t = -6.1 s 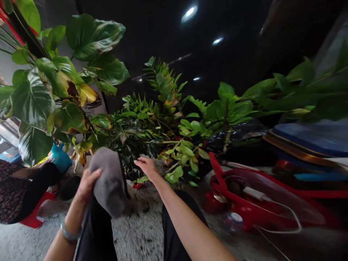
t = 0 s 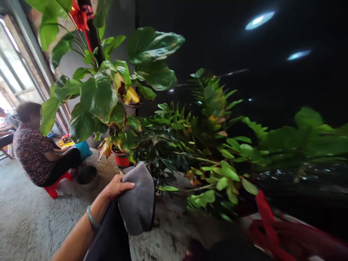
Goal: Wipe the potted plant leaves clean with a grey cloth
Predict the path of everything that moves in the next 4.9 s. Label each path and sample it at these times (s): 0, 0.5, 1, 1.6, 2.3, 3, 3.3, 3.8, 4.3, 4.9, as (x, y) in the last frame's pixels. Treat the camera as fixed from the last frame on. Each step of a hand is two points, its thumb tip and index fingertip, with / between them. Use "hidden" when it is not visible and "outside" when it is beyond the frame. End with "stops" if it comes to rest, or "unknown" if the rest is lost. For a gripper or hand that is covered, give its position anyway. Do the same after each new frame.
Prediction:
grey cloth: (138, 198) (132, 200) (130, 187) (146, 191) (142, 155) (142, 150) (162, 187) (162, 187) (153, 184) (162, 180)
left hand: (137, 188)/(135, 189) (131, 187)/(130, 189) (128, 175)/(126, 178) (146, 176)/(142, 178) (137, 148)/(135, 149) (139, 147)/(135, 149) (158, 175)/(152, 176) (168, 177)/(163, 176) (161, 176)/(156, 175) (164, 169)/(159, 169)

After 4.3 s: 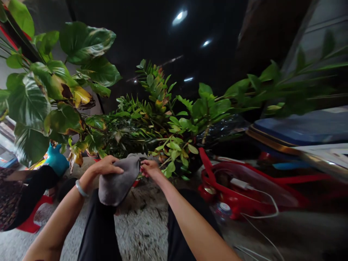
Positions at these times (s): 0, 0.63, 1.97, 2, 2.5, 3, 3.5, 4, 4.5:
grey cloth: (119, 181) (124, 174) (101, 155) (105, 159) (103, 150) (127, 138) (124, 139) (118, 150) (106, 167)
left hand: (124, 171)/(121, 171) (123, 164)/(121, 164) (99, 156)/(98, 157) (103, 158)/(102, 160) (98, 149)/(97, 149) (118, 139)/(117, 140) (116, 137)/(115, 138) (111, 147)/(110, 147) (101, 160)/(100, 158)

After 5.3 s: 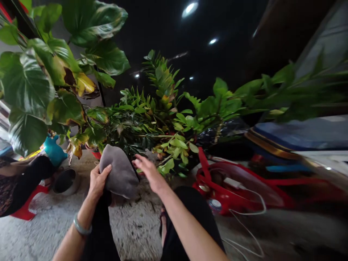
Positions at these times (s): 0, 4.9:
grey cloth: (119, 172) (108, 154)
right hand: (134, 160)/(133, 157) (107, 157)/(111, 153)

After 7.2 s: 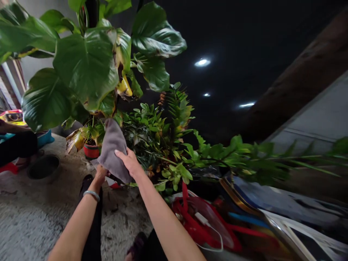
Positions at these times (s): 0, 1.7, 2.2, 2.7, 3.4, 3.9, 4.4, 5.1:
grey cloth: (114, 152) (121, 180) (125, 185) (126, 186) (138, 203) (159, 243) (167, 244) (224, 233)
right hand: (116, 154)/(117, 151) (124, 172)/(123, 171) (126, 179)/(126, 179) (128, 182)/(128, 181) (147, 192)/(142, 187) (169, 228)/(161, 216) (185, 229)/(176, 222) (236, 229)/(219, 220)

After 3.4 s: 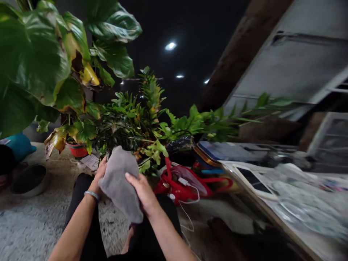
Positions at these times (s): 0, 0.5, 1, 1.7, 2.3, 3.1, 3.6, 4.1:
grey cloth: (121, 183) (140, 209) (149, 208) (188, 185) (190, 172) (122, 238) outside (125, 256)
left hand: (115, 160)/(114, 157) (123, 170)/(122, 166) (125, 173)/(123, 168) (124, 168)/(123, 164) (124, 169)/(123, 165) (134, 159)/(134, 156) (179, 213)/(189, 216) (162, 202)/(165, 201)
right hand: (126, 172)/(123, 170) (146, 195)/(142, 188) (160, 192)/(155, 189) (194, 179)/(185, 177) (197, 170)/(189, 166) (117, 215)/(113, 212) outside/(107, 226) (121, 223)/(116, 213)

